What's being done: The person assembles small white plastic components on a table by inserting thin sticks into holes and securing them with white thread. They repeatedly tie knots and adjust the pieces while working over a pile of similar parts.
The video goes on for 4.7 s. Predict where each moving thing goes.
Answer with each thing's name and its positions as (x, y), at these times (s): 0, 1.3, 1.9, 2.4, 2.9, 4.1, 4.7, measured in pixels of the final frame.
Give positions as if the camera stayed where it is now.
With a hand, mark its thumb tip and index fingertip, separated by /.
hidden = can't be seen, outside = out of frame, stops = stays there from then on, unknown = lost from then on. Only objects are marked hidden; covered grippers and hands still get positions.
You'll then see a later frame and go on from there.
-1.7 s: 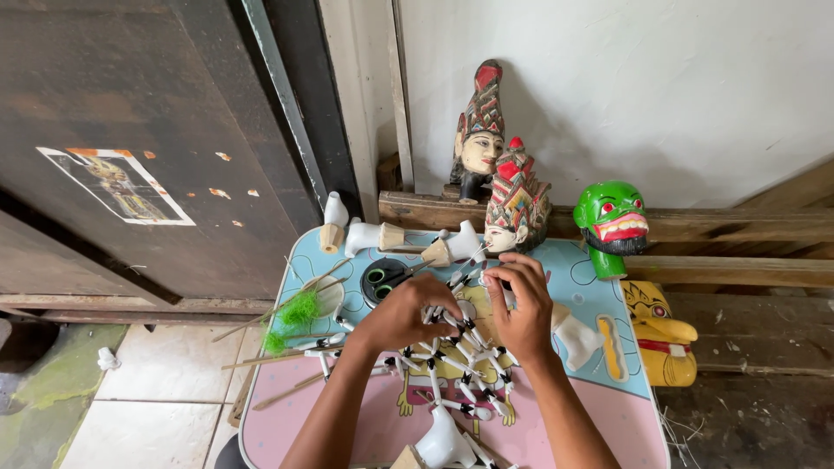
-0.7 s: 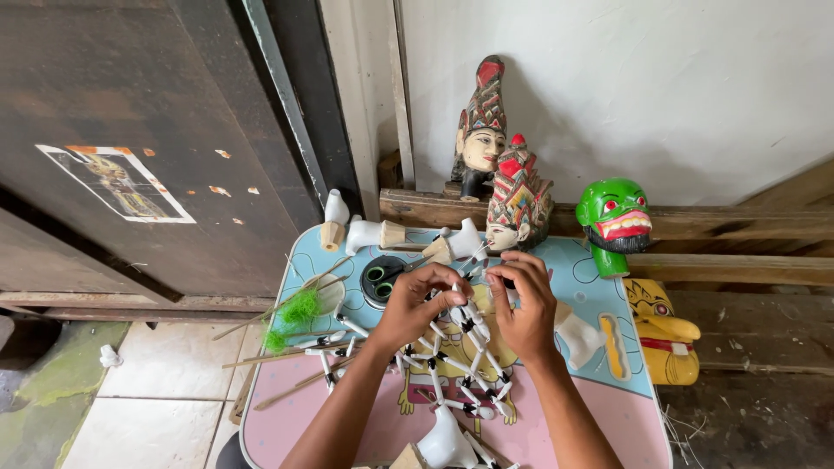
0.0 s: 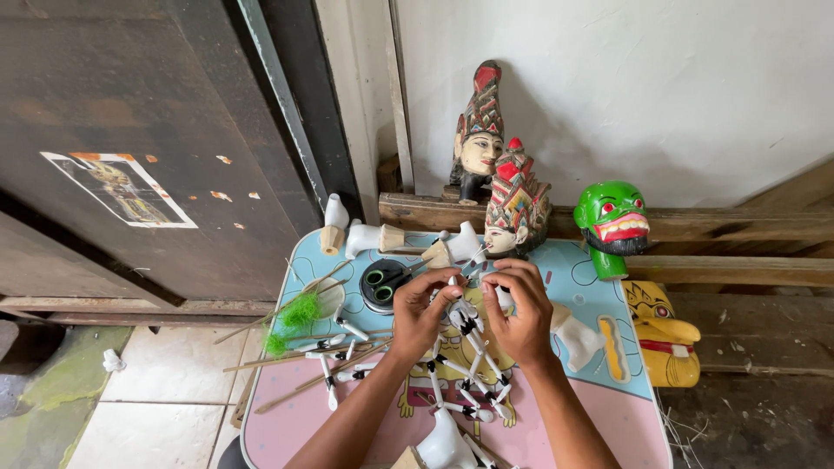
left hand: (462, 288)/(460, 271) (471, 288)/(473, 287) (470, 287)/(472, 288) (466, 286)/(469, 288) (468, 287)/(471, 286) (470, 286)/(472, 285) (466, 284)/(473, 292)

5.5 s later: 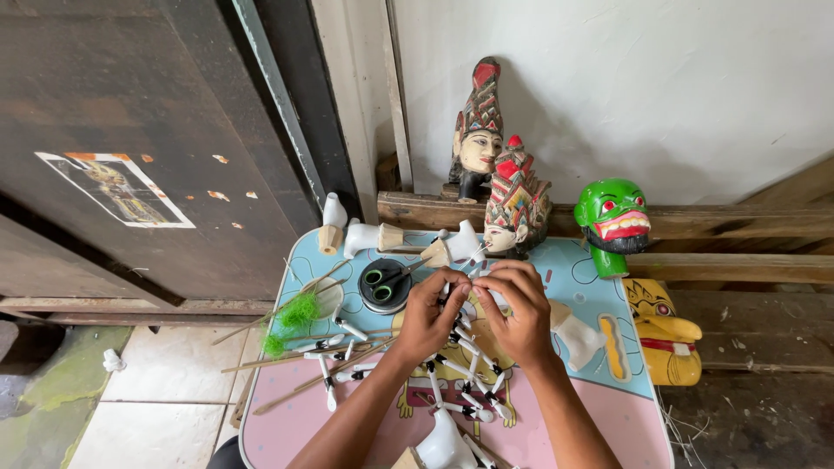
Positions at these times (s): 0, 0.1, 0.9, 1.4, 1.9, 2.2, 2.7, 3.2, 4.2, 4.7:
left hand: (467, 286)/(471, 290) (468, 288)/(472, 290) (457, 283)/(470, 262) (467, 291)/(466, 274) (471, 292)/(470, 277) (470, 292)/(471, 276) (471, 293)/(472, 277) (452, 286)/(456, 267) (463, 288)/(467, 291) (451, 290)/(477, 278)

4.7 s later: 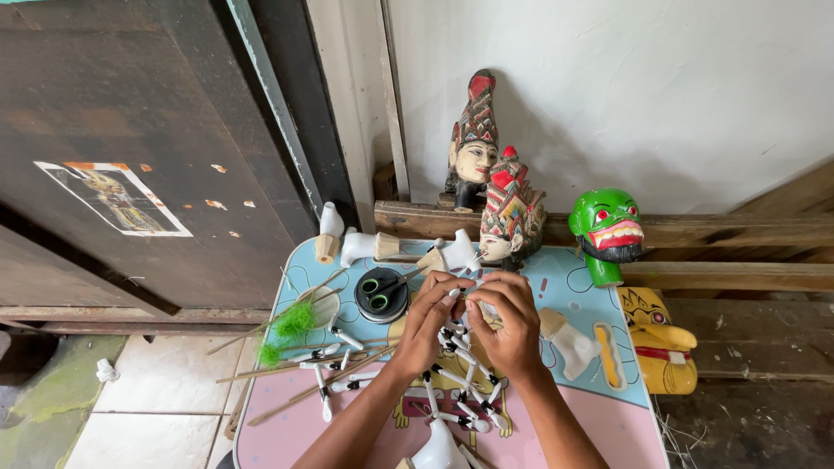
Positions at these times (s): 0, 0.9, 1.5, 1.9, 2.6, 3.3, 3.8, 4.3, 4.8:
left hand: (447, 297)/(473, 285) (461, 298)/(475, 281) (463, 299)/(475, 282) (463, 299)/(475, 282) (466, 302)/(460, 283) (472, 305)/(465, 293) (469, 304)/(469, 293) (467, 300)/(469, 300) (425, 280)/(431, 285)

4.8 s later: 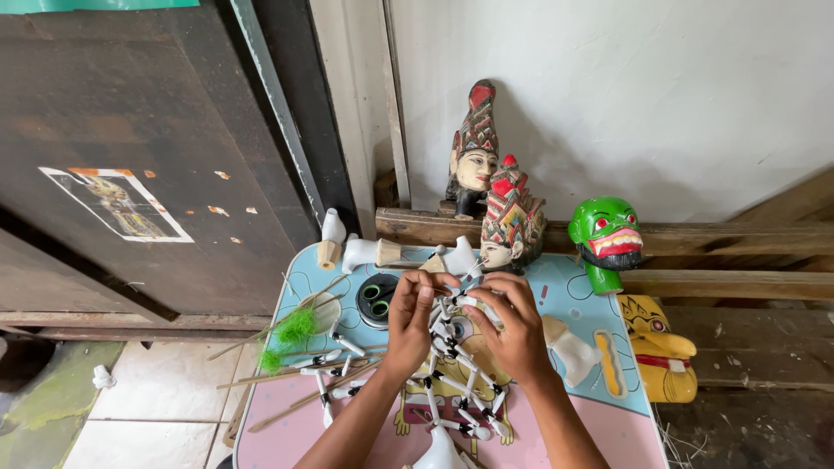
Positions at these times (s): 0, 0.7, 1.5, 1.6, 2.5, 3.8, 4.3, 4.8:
white jointed puppet arm with black bands: (450, 313) (449, 318) (453, 320) (456, 319) (461, 328) (449, 328) (452, 329) hidden
left hand: (429, 285)/(434, 290) (428, 281)/(432, 283) (431, 267)/(432, 271) (433, 269)/(434, 273) (430, 277)/(432, 279) (463, 311)/(456, 312) (466, 311)/(462, 310) (449, 324)/(445, 342)
right hand: (465, 306)/(468, 291) (476, 303)/(478, 285) (489, 301)/(485, 296) (488, 301)/(485, 295) (479, 306)/(482, 296) (460, 324)/(467, 302) (469, 320)/(472, 311) (440, 340)/(441, 336)

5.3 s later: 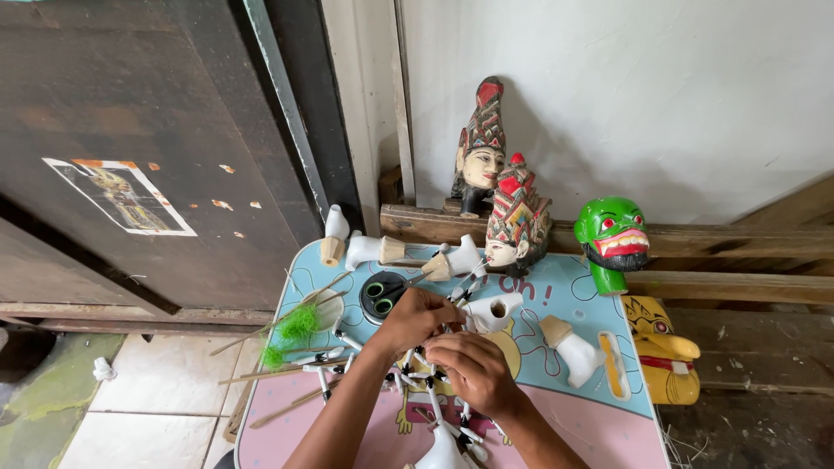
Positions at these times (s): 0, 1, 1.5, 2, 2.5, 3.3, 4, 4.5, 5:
left hand: (458, 316)/(461, 324) (459, 320)/(463, 315) (458, 315)/(461, 309) (465, 305)/(473, 299) (464, 299)/(468, 300) (463, 302)/(472, 307) (459, 305)/(467, 308) (458, 306)/(465, 311) (462, 314)/(465, 317)
right hand: (437, 355)/(430, 354) (477, 309)/(474, 299) (477, 315)/(466, 299) (473, 307)/(469, 302) (479, 303)/(471, 306) (476, 305)/(469, 298) (472, 306)/(465, 301) (493, 299)/(484, 298) (474, 316)/(473, 300)

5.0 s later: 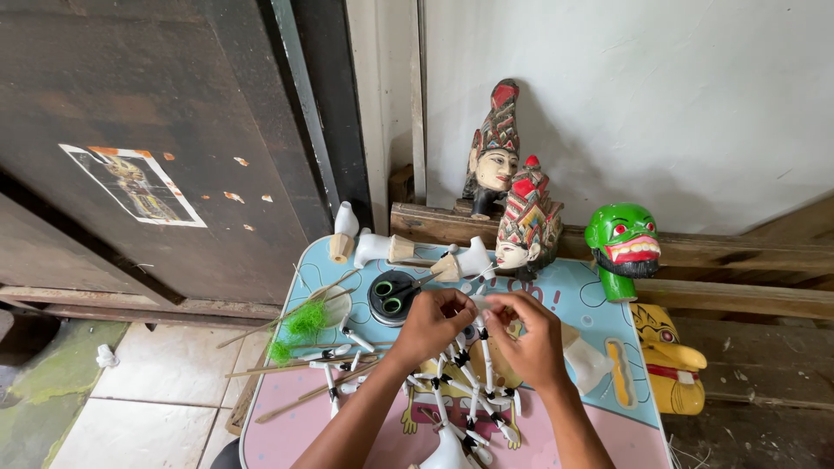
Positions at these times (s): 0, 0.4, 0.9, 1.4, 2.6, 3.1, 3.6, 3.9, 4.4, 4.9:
white jointed puppet arm with black bands: (460, 350) (460, 350) (460, 350) (460, 350) (460, 350) (460, 350) (460, 350) (468, 334) (466, 325) (467, 324)
right hand: (483, 317)/(483, 301) (490, 322)/(493, 318) (494, 326)/(494, 319) (494, 320)/(497, 314) stops

